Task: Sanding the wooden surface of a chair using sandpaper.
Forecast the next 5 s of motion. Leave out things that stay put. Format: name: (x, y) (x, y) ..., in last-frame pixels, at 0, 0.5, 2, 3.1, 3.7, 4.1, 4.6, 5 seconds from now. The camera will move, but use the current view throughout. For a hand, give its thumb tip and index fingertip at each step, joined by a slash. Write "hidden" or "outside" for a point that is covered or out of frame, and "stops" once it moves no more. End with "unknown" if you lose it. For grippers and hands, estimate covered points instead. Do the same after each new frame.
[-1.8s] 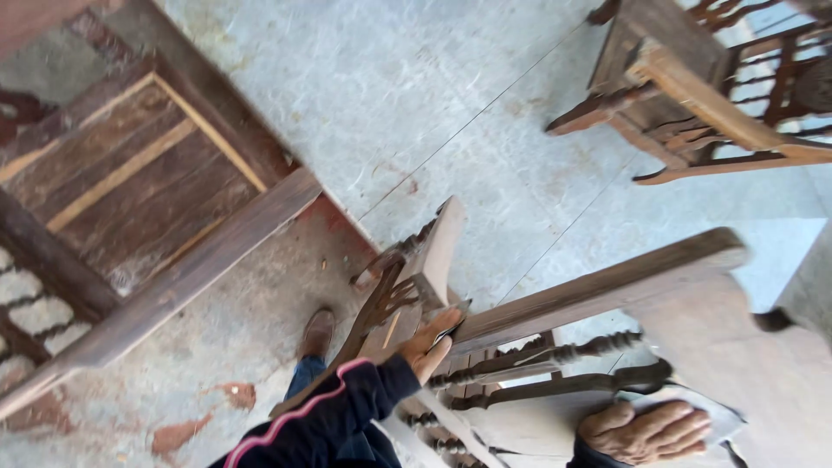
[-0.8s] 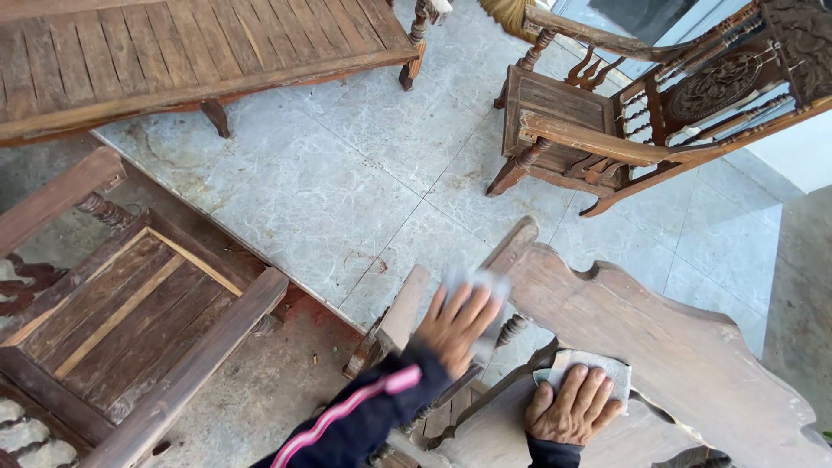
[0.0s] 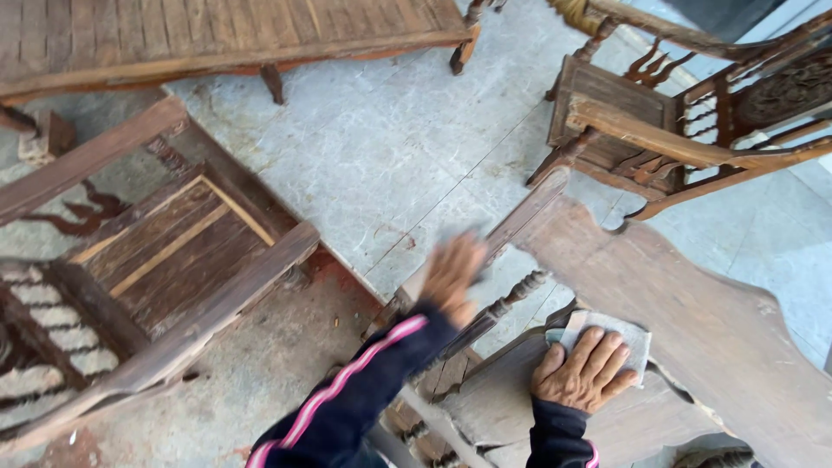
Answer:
small gray sandpaper piece: (468, 254) (412, 315) (410, 313) (406, 308) (401, 316) (453, 382) (461, 395) (467, 392)
folded pale sandpaper with teal backing: (606, 344) (572, 394) (712, 381) (779, 369) (658, 355) (570, 437) outside (539, 426)
left hand: (460, 281)/(477, 244) (425, 340)/(424, 312) (430, 344)/(423, 313) (419, 338)/(415, 307) (406, 345)/(406, 314) (453, 382)/(466, 368) (475, 404)/(490, 401) (462, 385)/(471, 368)
right hand: (555, 347)/(596, 331) (533, 394)/(561, 378) (641, 375)/(694, 363) (740, 347)/(799, 334) (658, 361)/(706, 339) (602, 440)/(604, 407) outside/(515, 431) (545, 447)/(537, 432)

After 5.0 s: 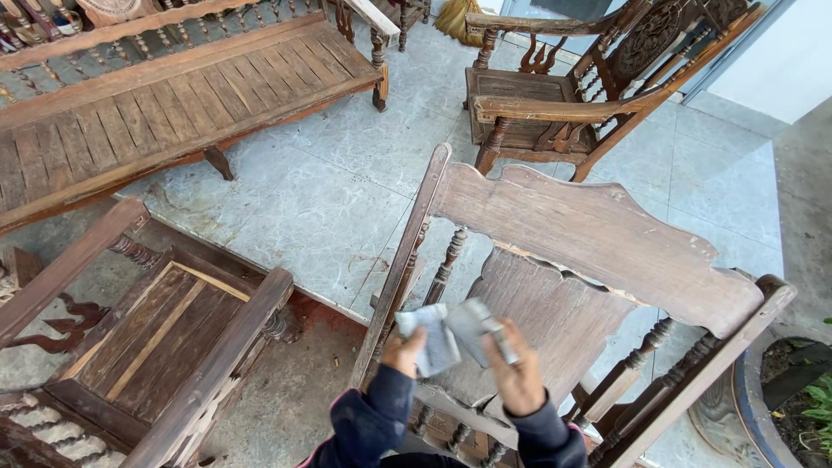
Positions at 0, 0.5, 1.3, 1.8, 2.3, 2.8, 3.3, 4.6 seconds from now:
small gray sandpaper piece: (429, 338) (444, 371) (358, 303) (385, 292) (379, 293) (376, 294) (382, 290) (383, 291)
folded pale sandpaper with teal backing: (478, 330) (512, 331) (653, 289) (461, 211) (500, 180) (562, 192) (495, 198) (455, 174)
left hand: (421, 331)/(429, 321) (409, 347)/(444, 320) (347, 303)/(353, 296) (388, 286)/(378, 264) (386, 287)/(371, 268) (382, 285)/(369, 269) (390, 286)/(373, 267) (391, 284)/(374, 267)
right hand: (487, 344)/(478, 336) (530, 330)/(530, 313) (647, 312)/(655, 293) (461, 234)/(474, 206) (476, 194)/(492, 170) (529, 199)/(550, 176) (487, 222)/(480, 188) (424, 185)/(447, 161)

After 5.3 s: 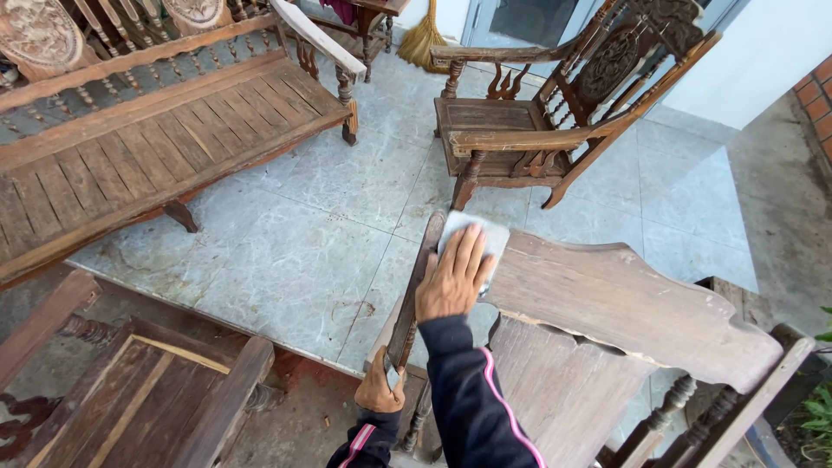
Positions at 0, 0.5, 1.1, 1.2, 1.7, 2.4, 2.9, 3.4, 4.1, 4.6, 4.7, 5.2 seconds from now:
small gray sandpaper piece: (391, 376) (391, 375) (376, 375) (374, 376) (374, 378) (378, 376) (377, 369) (387, 381) (391, 378) stops
folded pale sandpaper with teal backing: (472, 247) (552, 293) (503, 273) (639, 298) (591, 329) (753, 332) (748, 315) (571, 293) (500, 281) (483, 284) (465, 281) (469, 276)
right hand: (431, 259)/(459, 234) (518, 308)/(545, 286) (486, 304)/(497, 268) (602, 312)/(641, 288) (580, 351)/(578, 323) (683, 315)/(727, 303) (699, 314)/(744, 298) (586, 334)/(559, 295) (503, 306)/(469, 295) (476, 312)/(443, 295) (470, 306)/(433, 288) (468, 309)/(439, 287)

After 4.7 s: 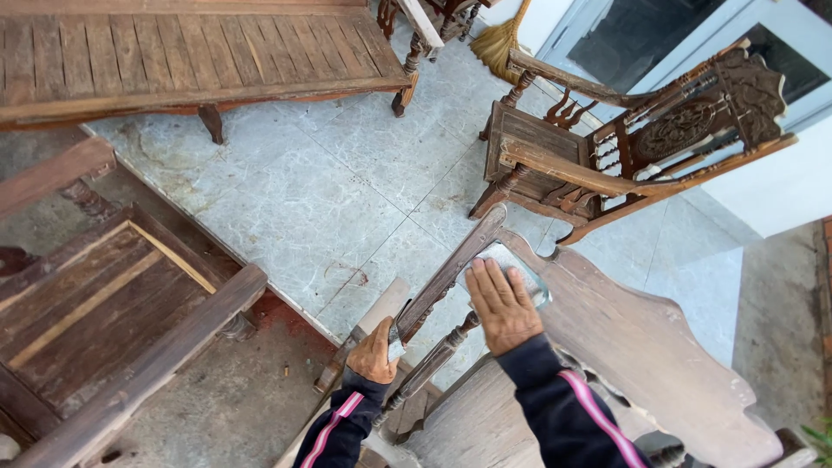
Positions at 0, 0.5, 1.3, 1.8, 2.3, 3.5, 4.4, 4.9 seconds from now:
small gray sandpaper piece: (395, 343) (397, 343) (392, 342) (382, 339) (376, 333) (374, 333) (382, 331) (381, 332)
folded pale sandpaper with teal backing: (504, 277) (513, 274) (513, 262) (631, 316) (755, 428) (767, 422) (656, 364) (648, 383)
left hand: (397, 344)/(385, 317) (396, 344)/(386, 317) (401, 337)/(388, 313) (391, 330)/(380, 310) (388, 327)/(376, 304) (385, 331)/(375, 306) (393, 326)/(381, 304) (392, 327)/(379, 301)
right hand: (499, 302)/(472, 273) (498, 304)/(481, 273) (467, 280)/(499, 244) (564, 304)/(633, 299) (710, 392)/(760, 403) (699, 398)/(755, 397) (635, 395)/(673, 375) (699, 388)/(711, 378)

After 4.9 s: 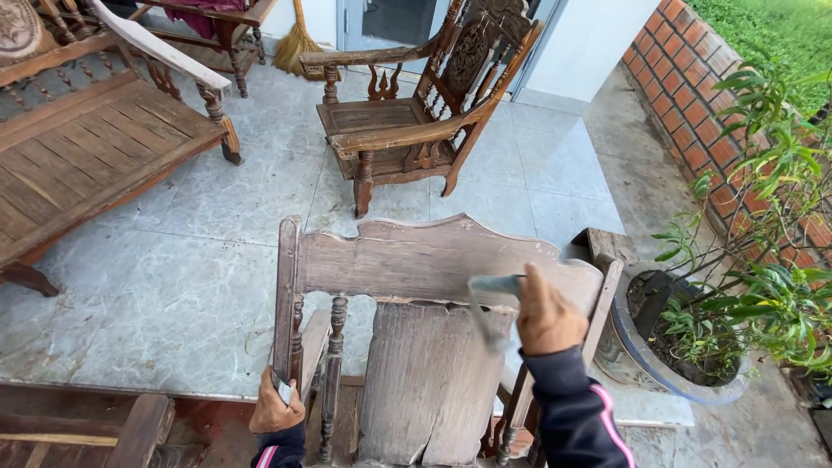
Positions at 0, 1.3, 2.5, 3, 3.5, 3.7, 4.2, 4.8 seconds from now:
folded pale sandpaper with teal backing: (494, 302) (488, 276) (486, 262) (449, 283) (509, 305) (549, 302) (458, 277) (401, 288)
right hand: (526, 284)/(532, 270) (470, 324)/(480, 267) (473, 282)/(475, 260) (448, 302)/(441, 274) (499, 316)/(491, 296) (521, 305)/(533, 289) (455, 300)/(445, 267) (418, 306)/(395, 282)

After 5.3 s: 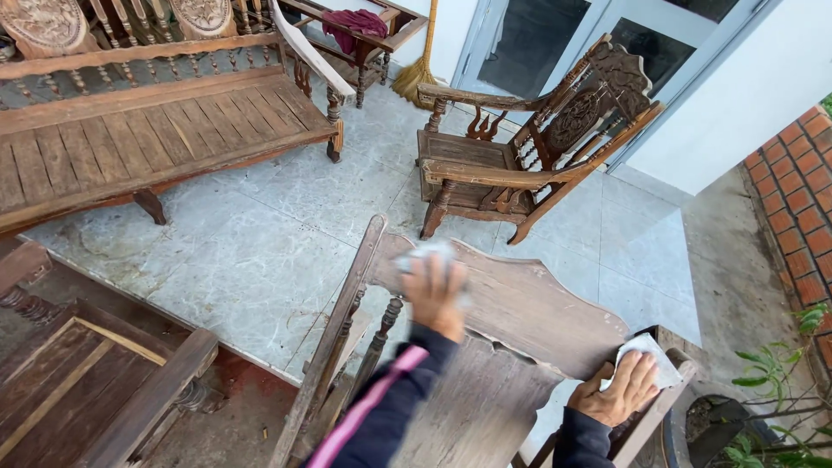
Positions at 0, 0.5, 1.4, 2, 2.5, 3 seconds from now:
small gray sandpaper piece: (426, 260) (491, 269) (512, 272) (562, 283) (484, 236) (466, 245)
folded pale sandpaper with teal backing: (647, 364) (657, 361) (683, 439) (680, 433) stops
left hand: (454, 290)/(458, 272) (520, 305)/(527, 270) (520, 319)/(543, 281) (578, 326)/(612, 300) (527, 273)/(529, 240) (485, 285)/(505, 257)
right hand: (607, 365)/(635, 352) (617, 366)/(646, 352) (685, 422)/(665, 418) stops

